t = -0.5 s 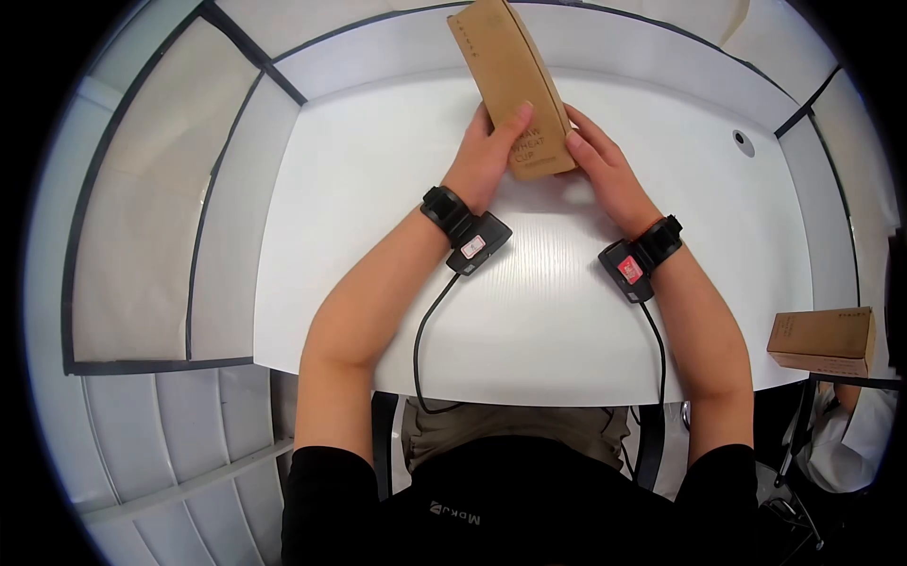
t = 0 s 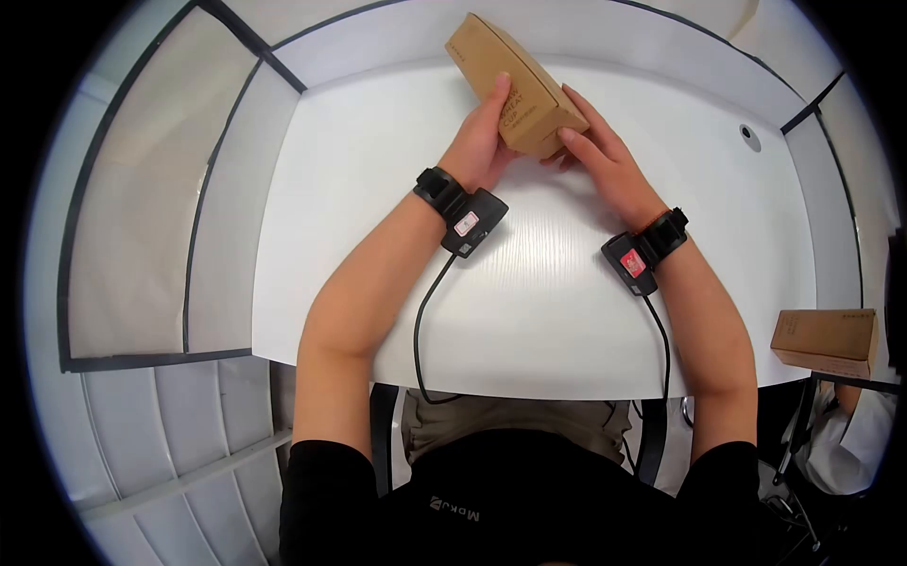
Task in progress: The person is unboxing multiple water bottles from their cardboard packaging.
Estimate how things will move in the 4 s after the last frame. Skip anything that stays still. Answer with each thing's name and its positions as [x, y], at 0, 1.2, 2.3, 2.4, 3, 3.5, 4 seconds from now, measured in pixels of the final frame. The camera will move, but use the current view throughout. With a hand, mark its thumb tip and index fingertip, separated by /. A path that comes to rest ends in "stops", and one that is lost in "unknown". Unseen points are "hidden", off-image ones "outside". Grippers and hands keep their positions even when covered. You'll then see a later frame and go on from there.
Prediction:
tall brown cardboard box with green side: [514, 85] [530, 95] [573, 80] [576, 84] [576, 85] [589, 84] [608, 103]
left hand: [499, 73]/[538, 87] [510, 78]/[546, 89] [573, 159]/[533, 81] [573, 163]/[538, 82] [576, 163]/[539, 88] [579, 181]/[558, 99] [582, 190]/[568, 118]
right hand: [563, 131]/[562, 94] [550, 145]/[564, 94] [558, 142]/[579, 85] [568, 131]/[608, 66] [613, 75]/[612, 41] [550, 161]/[561, 105] [622, 212]/[648, 155]

